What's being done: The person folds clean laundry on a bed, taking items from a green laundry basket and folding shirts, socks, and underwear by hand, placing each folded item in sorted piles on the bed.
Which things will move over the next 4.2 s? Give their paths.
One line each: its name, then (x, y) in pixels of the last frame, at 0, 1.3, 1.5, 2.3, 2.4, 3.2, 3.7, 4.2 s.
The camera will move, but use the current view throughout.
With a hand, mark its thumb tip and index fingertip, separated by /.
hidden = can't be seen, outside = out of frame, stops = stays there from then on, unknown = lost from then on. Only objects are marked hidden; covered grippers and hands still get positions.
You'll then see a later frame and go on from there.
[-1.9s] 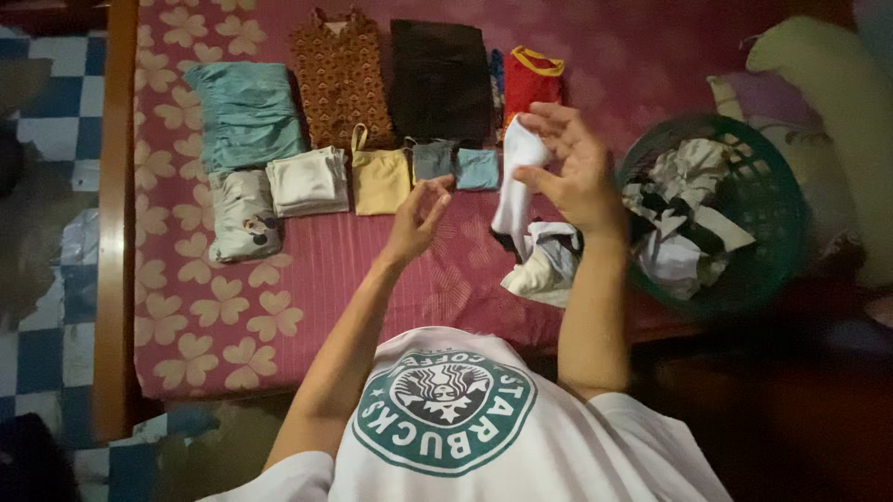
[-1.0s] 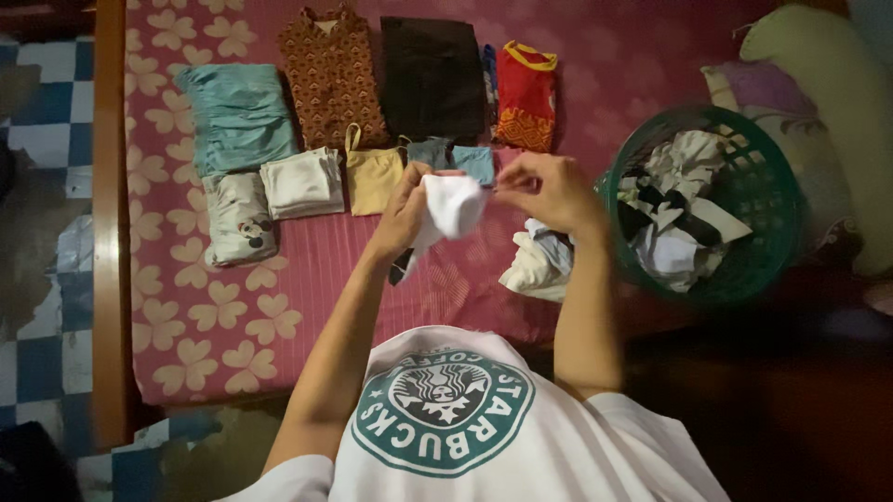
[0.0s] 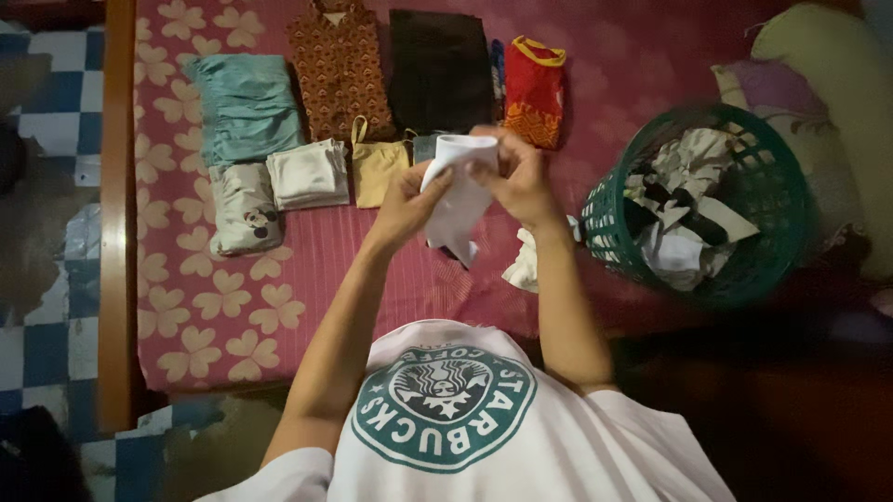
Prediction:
white sock with black sole: (458, 199) (484, 138) (427, 214) (436, 227) (437, 243) (346, 259) (322, 235) (322, 252)
left hand: (448, 174)/(460, 171) (408, 183)/(455, 198) (420, 161)/(449, 167) (439, 240)/(445, 219) (438, 247)/(446, 239) (344, 273)/(335, 259) (346, 271)/(328, 247) (395, 303)/(384, 282)
right hand: (467, 162)/(471, 139) (478, 166)/(496, 135) (464, 278)/(414, 258) (453, 199)/(463, 186) (461, 217)/(469, 206) (369, 266)/(368, 269) (347, 255)/(350, 262) (479, 284)/(483, 278)

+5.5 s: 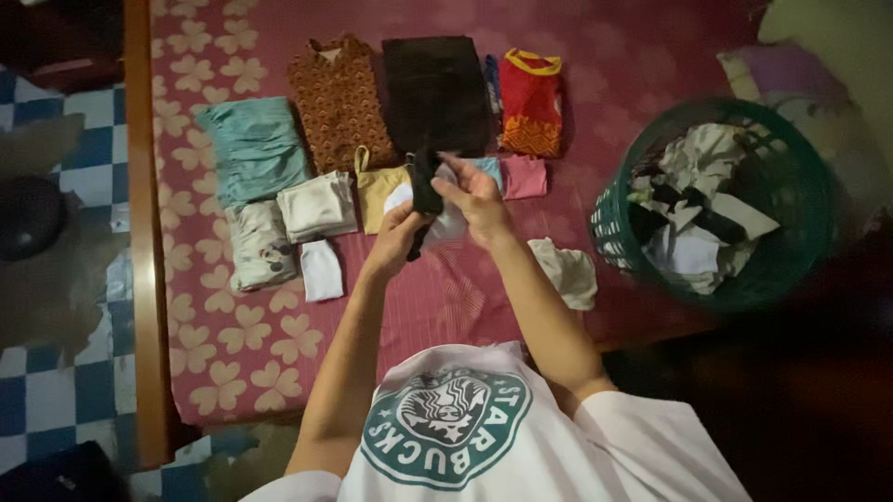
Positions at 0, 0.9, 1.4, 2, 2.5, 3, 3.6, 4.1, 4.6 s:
white sock with black sole: (426, 206) (400, 244) (416, 212) (401, 220) (372, 313) (312, 279) stops
cream tank top: (567, 273) (567, 273) (567, 273) (567, 273) (567, 273) (567, 273) (567, 273) (509, 279) (472, 299)
left hand: (424, 212)/(435, 206) (389, 179)/(392, 171) (403, 180)/(414, 186) (402, 218)/(360, 168) (382, 326)/(378, 312) (320, 304)/(303, 297) (352, 312)/(331, 295) (478, 315)/(464, 296) (468, 279)/(477, 249)
right hand: (440, 182)/(441, 159) (424, 314)/(402, 299) (421, 186)/(425, 176) (434, 188)/(427, 189) (387, 291)/(384, 286) (345, 278)/(352, 268) (425, 290)/(430, 280) (517, 304)/(514, 301) (474, 278)/(463, 281)

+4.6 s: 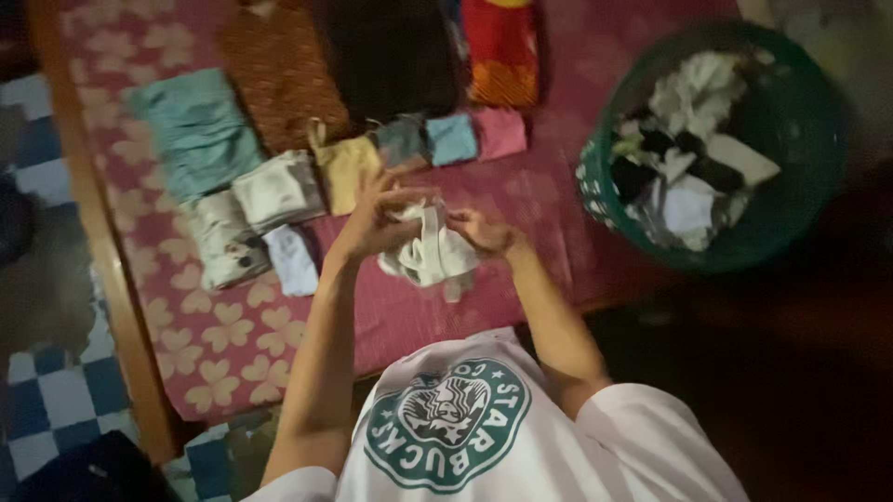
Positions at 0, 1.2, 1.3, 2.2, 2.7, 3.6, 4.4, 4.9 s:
cream tank top: (434, 251) (386, 243) (380, 246) (382, 225) (390, 230) (390, 228) (391, 197) (391, 208)
left hand: (425, 230)/(432, 194) (347, 177)/(371, 176) (351, 179)/(373, 174) (366, 182)/(380, 174) (367, 186)/(377, 179) (366, 183)/(373, 180) (281, 177)/(272, 153) (506, 300)/(502, 293)
right hand: (445, 224)/(434, 229) (362, 202)/(370, 190) (365, 197)/(372, 187) (372, 176)/(377, 170) (372, 178)/(379, 175) (377, 167)/(378, 175) (505, 91)/(507, 99) (371, 177)/(379, 179)

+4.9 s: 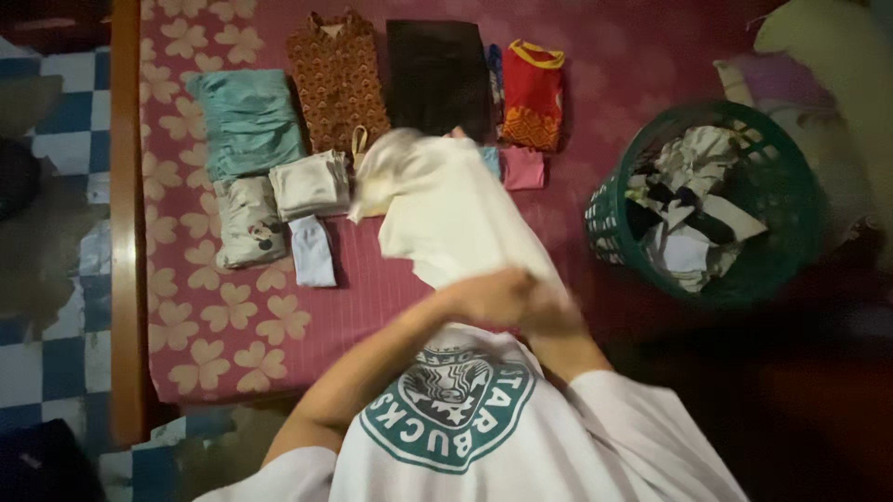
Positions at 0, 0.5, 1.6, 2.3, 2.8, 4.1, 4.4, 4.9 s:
cream tank top: (458, 212) (474, 183) (410, 143) (423, 175) (409, 172) (461, 201) (450, 162) (442, 249)
left hand: (551, 301)/(545, 298) (509, 264)/(506, 249) (375, 218)/(363, 208) (379, 185)/(348, 161) (325, 135)/(259, 97) (369, 166)/(383, 156) (345, 165)/(352, 150) (382, 228)/(385, 222)
right hand: (440, 188)/(445, 191) (427, 77)/(427, 80) (439, 147)/(444, 136) (491, 104)/(483, 106) (537, 88)/(536, 82) (568, 121)/(578, 104) (520, 176)/(519, 169) (491, 217)/(484, 212)

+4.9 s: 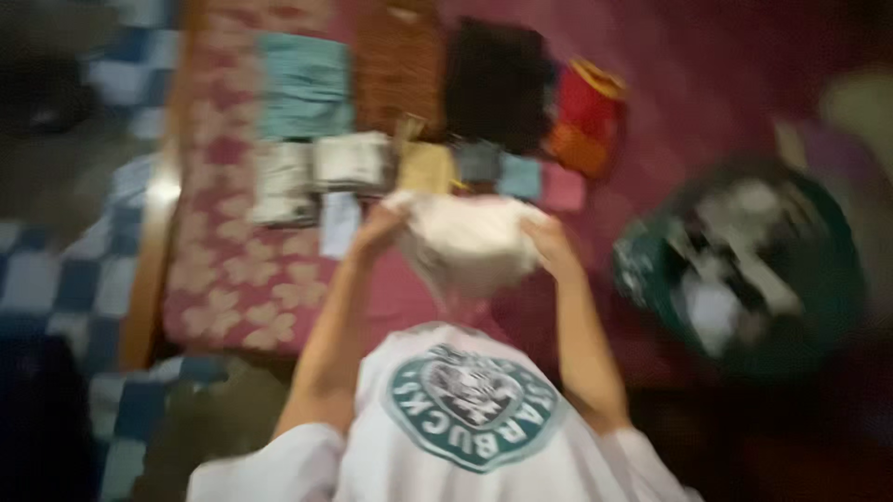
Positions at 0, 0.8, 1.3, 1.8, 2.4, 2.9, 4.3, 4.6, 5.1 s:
cream tank top: (467, 244) (486, 204) (463, 181) (479, 146) (484, 152) (486, 82) (481, 96) (483, 93) (475, 116)
left hand: (414, 210)/(418, 205) (381, 164)/(389, 172) (350, 122)/(358, 135) (372, 90)/(346, 47) (371, 37)/(361, 2) (330, 31)/(330, 10) (316, 28)/(321, 13) (314, 28)/(325, 20) (321, 43)/(331, 37)
right hand: (522, 223)/(516, 218) (559, 173)/(561, 167) (584, 163)/(586, 159) (596, 141)/(610, 116) (645, 94)/(649, 81) (663, 89)/(661, 75) (690, 76)/(687, 63) (656, 94)/(682, 64) (658, 110)/(668, 84)

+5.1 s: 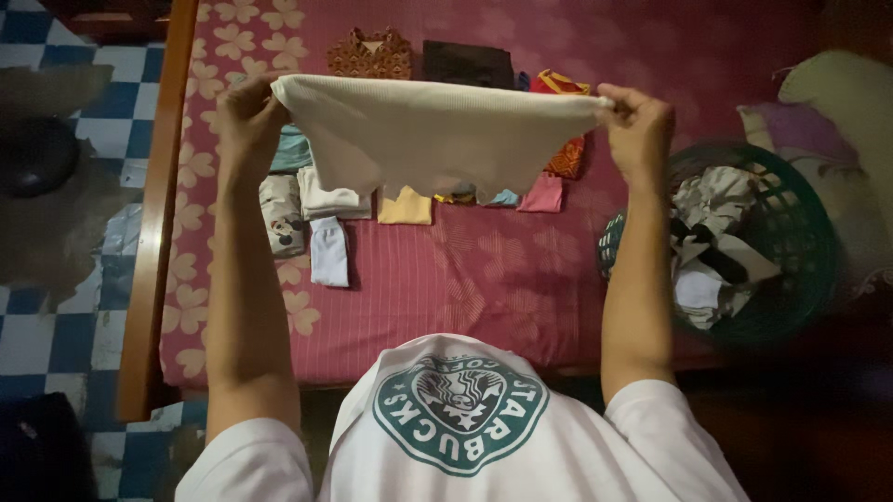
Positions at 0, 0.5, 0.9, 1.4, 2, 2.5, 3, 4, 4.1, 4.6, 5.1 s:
cream tank top: (437, 135) (440, 147) (443, 149) (441, 158) (447, 166) (454, 170) (439, 182) (438, 210) (438, 203) (454, 212) (452, 316)
left hand: (290, 89)/(299, 83) (304, 96)/(320, 101) (421, 121)/(432, 123) (438, 126)/(437, 114) (425, 150)/(434, 123) (428, 175)/(424, 150) (423, 175)/(412, 164) (409, 196)/(390, 173) (409, 197)/(395, 178) (414, 182)/(426, 178) (426, 355)/(431, 351)
right hand: (597, 110)/(602, 87) (584, 110)/(580, 114) (469, 105)/(473, 107) (450, 112)/(452, 114) (458, 132)/(461, 126) (478, 135)/(481, 131) (491, 159)/(468, 153) (488, 198)/(482, 185) (487, 201)/(483, 190) (488, 199)/(488, 179) (481, 361)/(468, 350)

